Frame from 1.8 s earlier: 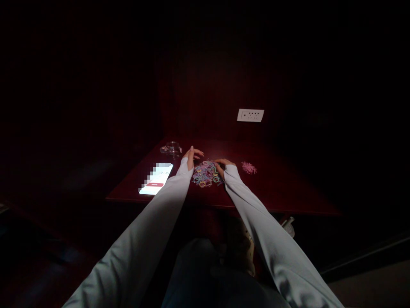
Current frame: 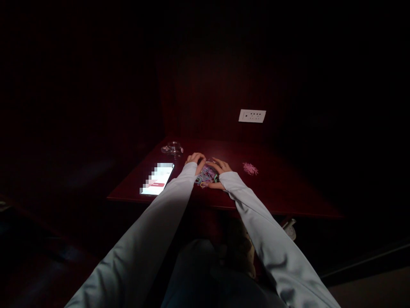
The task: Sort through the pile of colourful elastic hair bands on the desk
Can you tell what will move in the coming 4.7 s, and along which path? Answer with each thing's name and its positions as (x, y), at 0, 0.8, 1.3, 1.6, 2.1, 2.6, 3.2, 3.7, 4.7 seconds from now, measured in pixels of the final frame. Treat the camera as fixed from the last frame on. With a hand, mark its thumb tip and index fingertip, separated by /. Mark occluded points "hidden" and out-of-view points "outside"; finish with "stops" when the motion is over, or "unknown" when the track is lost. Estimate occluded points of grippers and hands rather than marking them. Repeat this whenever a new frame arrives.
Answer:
left hand: (203, 159)/(206, 161) (206, 162)/(209, 161) (209, 171)/(211, 163) (207, 168)/(209, 166) (203, 166)/(207, 163) (203, 166)/(207, 164) (207, 169)/(210, 169) (208, 170)/(210, 169) (208, 164)/(207, 166)
right hand: (206, 182)/(206, 163) (218, 168)/(216, 164) (220, 162)/(220, 161) (221, 161)/(221, 160) (221, 161)/(221, 161) (221, 165)/(219, 164) stops

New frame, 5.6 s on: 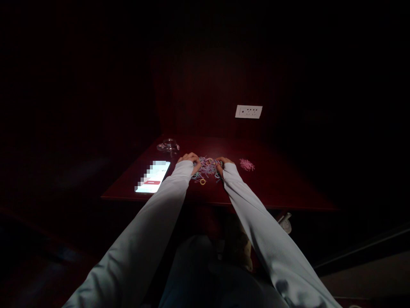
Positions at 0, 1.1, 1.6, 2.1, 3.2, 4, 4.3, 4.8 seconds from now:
pink hair band: hidden hidden (210, 160) (212, 159) (249, 156) hidden hidden hidden
left hand: (199, 164)/(199, 166) (207, 160)/(203, 162) (210, 163)/(206, 163) (210, 163)/(205, 163) (201, 157)/(200, 158) (204, 153)/(207, 152) (201, 150)/(207, 150) (198, 154)/(203, 154)
right hand: (216, 164)/(213, 162) (211, 166)/(208, 162) (212, 156)/(210, 163) (213, 155)/(212, 163) (250, 152)/(248, 159) (235, 152)/(230, 153) (219, 152)/(211, 152) (212, 168)/(209, 160)

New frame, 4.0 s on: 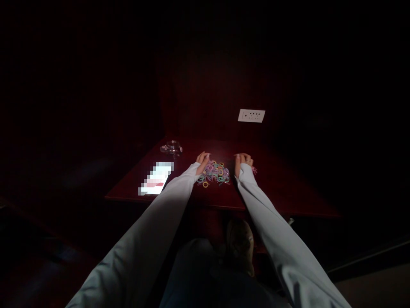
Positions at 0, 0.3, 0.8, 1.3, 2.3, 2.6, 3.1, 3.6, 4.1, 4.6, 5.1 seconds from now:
left hand: (207, 156)/(210, 155) (204, 152)/(209, 153) (201, 156)/(206, 157) (193, 159)/(197, 159) (197, 162)/(199, 165) (198, 162)/(199, 165) (211, 173)/(211, 162) (208, 175)/(211, 164) (211, 171)/(212, 169) stops
right hand: (238, 156)/(233, 156) (222, 155)/(213, 155) (214, 171)/(212, 162) (217, 170)/(214, 164) (217, 168)/(216, 164) (218, 165)/(217, 164) (220, 164)/(217, 160) (219, 170)/(215, 162) (220, 168)/(217, 163) (219, 166)/(218, 161) (218, 162)/(217, 158)

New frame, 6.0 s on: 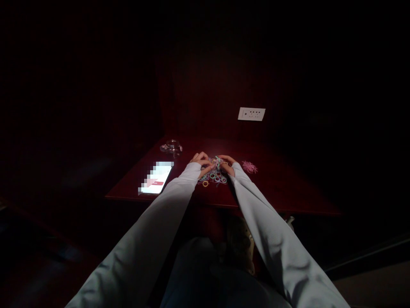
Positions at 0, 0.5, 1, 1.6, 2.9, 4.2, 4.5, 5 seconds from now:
pink hair band: hidden hidden (213, 163) (241, 153) hidden hidden hidden hidden
left hand: (213, 166)/(212, 168) (213, 167)/(212, 169) (211, 168)/(210, 169) (203, 157)/(204, 160) (210, 161)/(209, 156) (198, 163)/(205, 159) (199, 164)/(206, 161) (200, 164)/(207, 162)
right hand: (217, 162)/(217, 158) (215, 158)/(214, 161) (211, 164)/(213, 165) (244, 152)/(242, 155) (220, 162)/(217, 158) (222, 164)/(217, 163) (221, 167)/(217, 169) (221, 167)/(216, 169)

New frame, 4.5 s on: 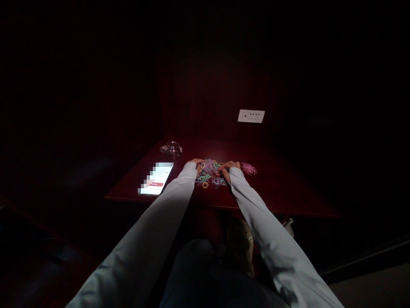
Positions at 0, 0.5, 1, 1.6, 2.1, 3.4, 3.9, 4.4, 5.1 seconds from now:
left hand: (199, 165)/(206, 163) (200, 165)/(206, 163) (201, 165)/(207, 163) (196, 164)/(202, 161) (194, 163)/(201, 160) (205, 167)/(207, 160) (204, 162)/(208, 159) (204, 160)/(209, 159) (206, 160)/(211, 160)
right hand: (220, 168)/(217, 170) (220, 168)/(216, 170) (217, 173)/(215, 171) (218, 168)/(214, 163) (216, 163)/(213, 169) (220, 169)/(218, 166) (220, 163)/(220, 163) (220, 160)/(219, 162) (218, 159)/(214, 164)

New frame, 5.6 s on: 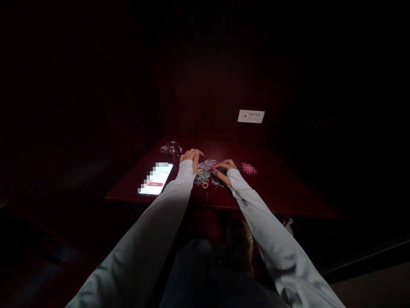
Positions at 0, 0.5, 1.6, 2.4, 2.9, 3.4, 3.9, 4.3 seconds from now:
left hand: (197, 152)/(203, 158) (193, 150)/(201, 158) (206, 159)/(210, 158) (205, 158)/(208, 161) (202, 149)/(208, 156) (208, 154)/(212, 159) (209, 157)/(213, 163) (208, 158)/(211, 160)
right hand: (213, 169)/(211, 168) (202, 197)/(209, 184) (223, 160)/(223, 158) (225, 155)/(218, 161) (218, 151)/(213, 158) unknown

